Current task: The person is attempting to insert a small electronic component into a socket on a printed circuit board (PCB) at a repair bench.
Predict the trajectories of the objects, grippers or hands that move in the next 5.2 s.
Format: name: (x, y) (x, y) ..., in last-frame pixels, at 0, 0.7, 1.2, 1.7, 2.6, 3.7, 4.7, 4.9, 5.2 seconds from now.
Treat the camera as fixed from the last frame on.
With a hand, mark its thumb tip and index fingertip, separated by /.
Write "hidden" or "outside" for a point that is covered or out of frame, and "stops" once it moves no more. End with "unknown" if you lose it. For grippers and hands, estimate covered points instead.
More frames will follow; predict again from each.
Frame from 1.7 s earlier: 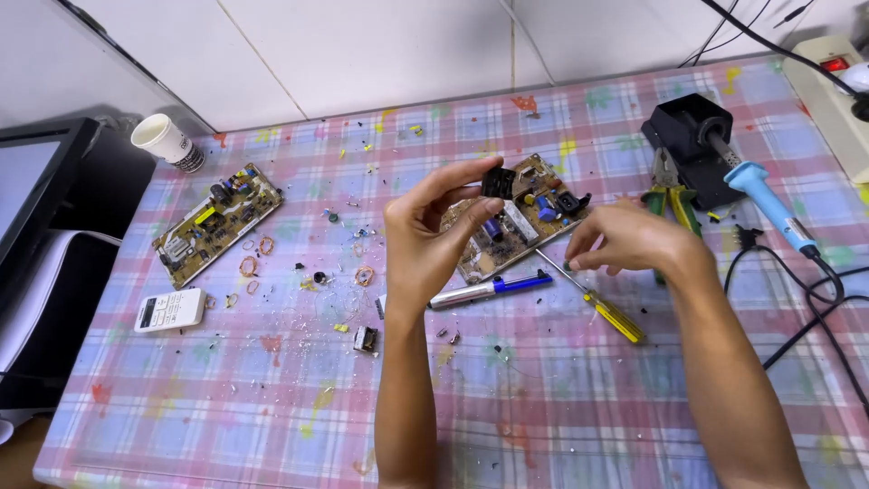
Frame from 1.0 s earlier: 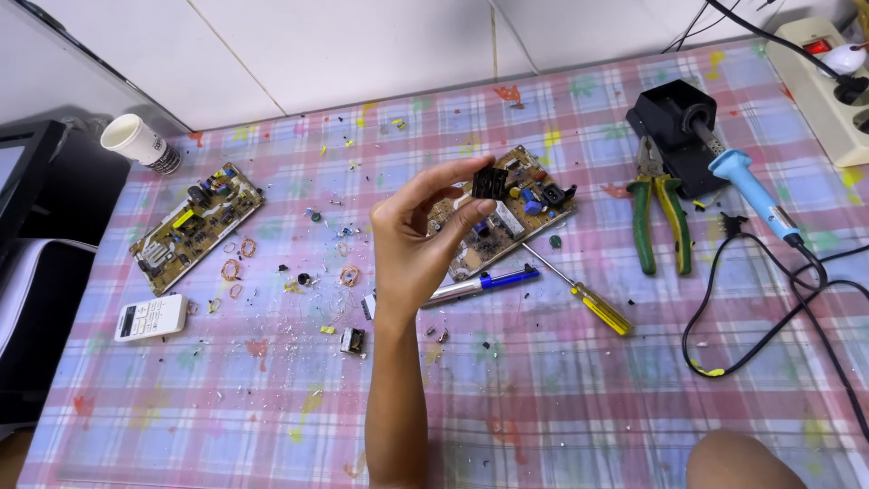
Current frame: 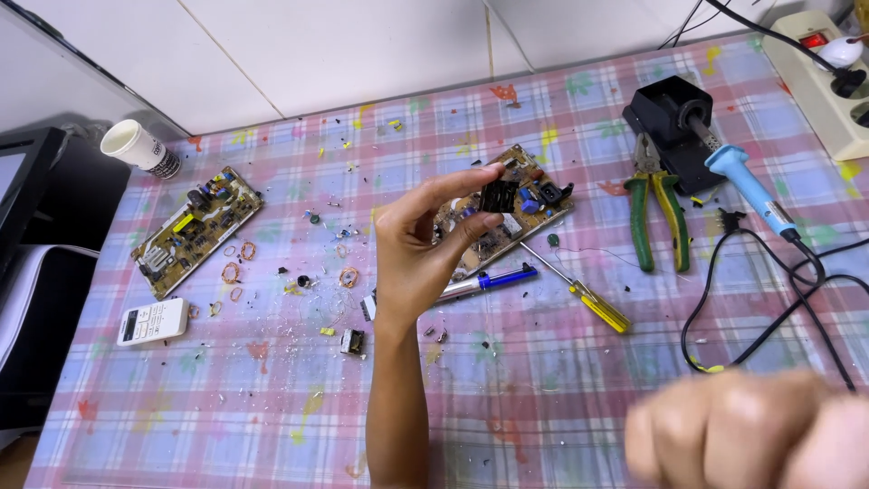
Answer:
small black transformer coil with loose copper wire: (498, 197) (477, 178) (476, 181) (480, 183) (547, 228) (522, 220) (511, 215) stops
small green disc component: (554, 240) (554, 240) (545, 241) (537, 199) hidden hidden hidden hidden hidden
left hand: (500, 218)/(488, 176) (480, 200)/(464, 175) (472, 202)/(462, 186) (476, 192)/(479, 175) (543, 240)/(542, 238) (533, 229)/(533, 199) (528, 227)/(517, 190) stops

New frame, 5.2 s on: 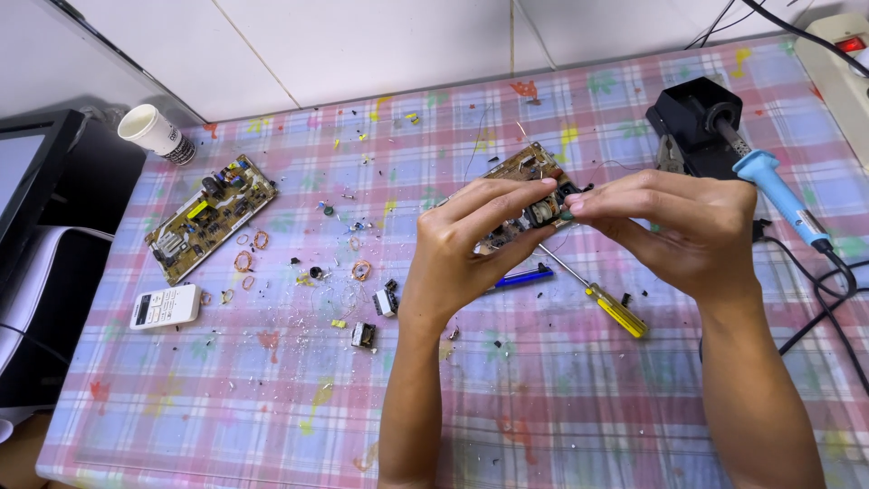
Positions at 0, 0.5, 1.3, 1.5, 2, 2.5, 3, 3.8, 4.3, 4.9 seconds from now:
small black transformer coil with loose copper wire: (542, 211) (538, 212) (538, 213) (543, 215) (544, 211) (541, 207) (538, 204) (542, 201) (522, 168) (550, 176)
small green disc component: (568, 213) (571, 217) (576, 224) (566, 223) hidden hidden hidden (578, 214) (582, 195) (588, 174)
left hand: (554, 226)/(550, 187) (542, 225)/(545, 191) (547, 226)/(549, 194) (551, 226)/(552, 194) (546, 221)/(550, 192) (549, 212)/(563, 191) (545, 216)/(545, 184) (554, 212)/(550, 184) (525, 186)/(516, 150) (526, 173)/(542, 161)
right hand: (576, 215)/(581, 206) (565, 229)/(559, 223) (590, 227)/(589, 225) (586, 229)/(576, 226) (565, 230)/(564, 221) (577, 215)/(578, 220) (603, 212)/(610, 202) (593, 220)/(590, 218) (594, 187)/(604, 181) (583, 175)/(602, 164)

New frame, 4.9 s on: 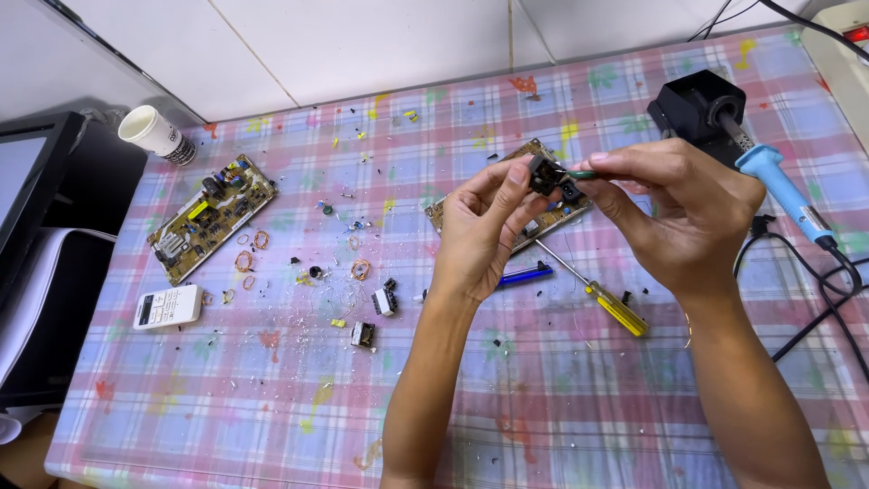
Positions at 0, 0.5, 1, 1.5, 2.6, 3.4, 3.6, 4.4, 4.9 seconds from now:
left hand: (520, 173)/(537, 160) (530, 171)/(537, 171) (536, 178)/(536, 169) (537, 178)/(536, 169) (533, 180)/(545, 169) (537, 186)/(545, 170) (537, 188)/(545, 172) (534, 180)/(546, 168) (540, 185)/(546, 171)
right hand: (576, 175)/(596, 164) (574, 173)/(585, 171) (575, 178)/(585, 175) (579, 181)/(588, 177) (582, 189)/(590, 186) (584, 193)/(591, 190) (589, 196)/(594, 190) (584, 188)/(591, 184) (581, 188)/(586, 187)

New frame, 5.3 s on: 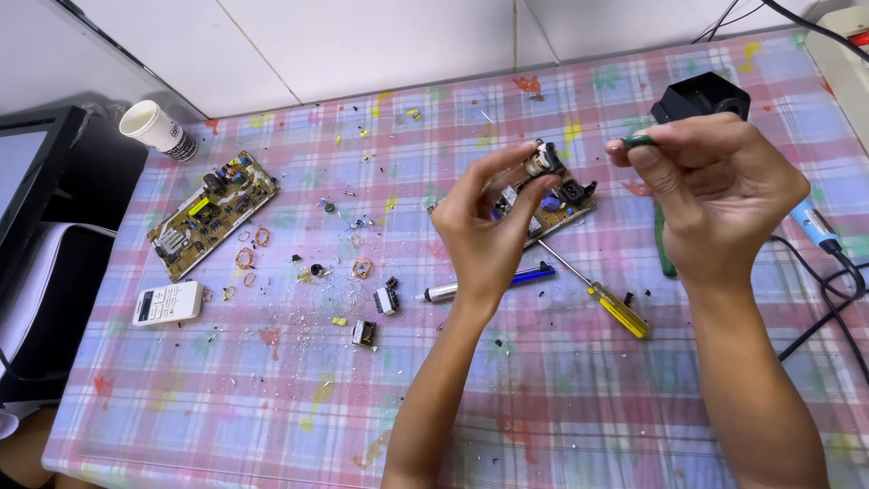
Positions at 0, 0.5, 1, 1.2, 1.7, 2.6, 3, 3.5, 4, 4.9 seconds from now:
small black transformer coil with loose copper wire: (545, 162) (554, 167) (563, 172) (564, 175) (560, 178) (564, 178) (565, 179) (566, 175) (568, 173) (560, 175)
small green disc component: (638, 141) (582, 172) (582, 175) (586, 176) (576, 181) (578, 181) (579, 186) (577, 186) (572, 189) (594, 175)
left hand: (551, 177)/(530, 153) (561, 179)/(539, 158) (536, 175)/(553, 161) (540, 180)/(549, 167) (539, 178)/(544, 176) (544, 182)/(548, 170) (542, 184)/(551, 169) (546, 186)/(549, 164) (553, 186)/(552, 167) (534, 180)/(551, 156)
right hand: (628, 145)/(654, 143) (583, 173)/(598, 166) (592, 171)/(602, 168) (593, 172)/(605, 172) (590, 181)/(589, 177) (592, 185)/(594, 182) (594, 195)/(596, 188) (591, 193)/(590, 191) (595, 197)/(578, 201) (593, 183)/(613, 163)

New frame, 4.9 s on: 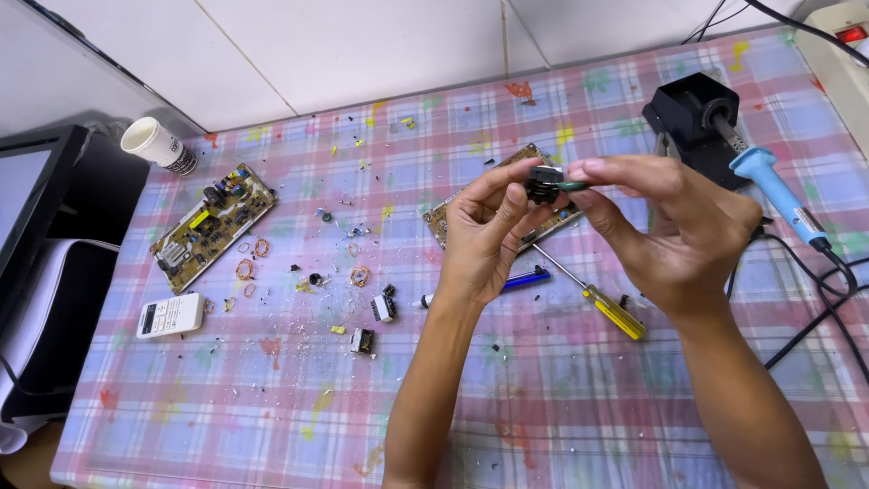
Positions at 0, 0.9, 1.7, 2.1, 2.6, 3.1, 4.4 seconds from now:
small black transformer coil with loose copper wire: (545, 183) (542, 181) (525, 178) (530, 180) (528, 189) (526, 198) hidden
small green disc component: (573, 185) (573, 185) (548, 185) (543, 189) (551, 195) (560, 201) hidden
left hand: (519, 189)/(535, 164) (539, 191)/(543, 183) (533, 186)/(517, 180) (526, 188)/(529, 175) (523, 191)/(535, 172) (539, 210)/(534, 181) (532, 223)/(557, 185)
right hand: (572, 192)/(590, 172) (575, 190)/(589, 177) (550, 189)/(565, 181) (550, 199)/(545, 197) (568, 207)/(566, 202) (573, 200)/(571, 199) (570, 223)/(560, 221)

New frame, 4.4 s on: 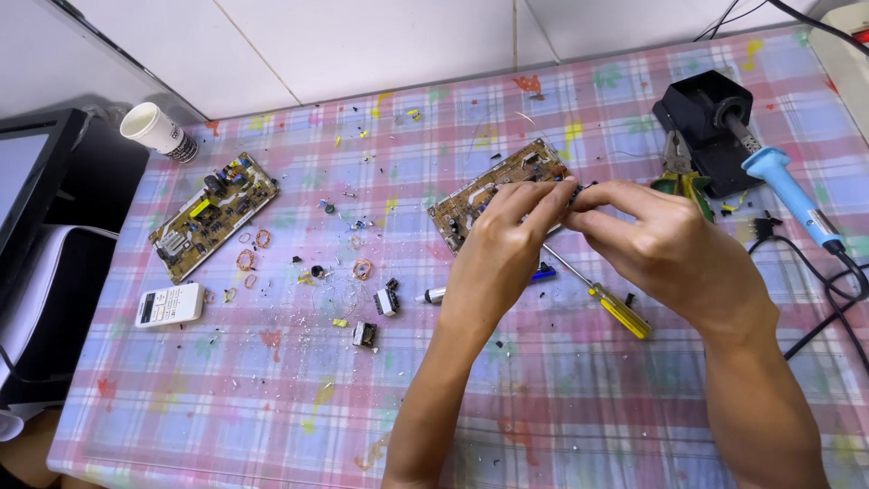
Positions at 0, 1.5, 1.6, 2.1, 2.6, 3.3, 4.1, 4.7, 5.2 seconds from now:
small black transformer coil with loose copper wire: hidden (541, 197) (539, 198) (552, 196) (529, 168) (548, 177) (555, 183) stops
left hand: (542, 218)/(571, 180) (547, 208)/(546, 174) (544, 207)/(545, 173) (543, 197)/(556, 171) (511, 173)/(520, 152) (527, 182)/(534, 163) (539, 189)/(546, 169) (538, 190)/(544, 170) (532, 191)/(541, 169)
right hand: (584, 218)/(574, 216) (571, 219)/(564, 213) (565, 218)/(558, 211) (569, 202)/(564, 203) (596, 181)/(613, 181) (580, 192)/(601, 180) stops

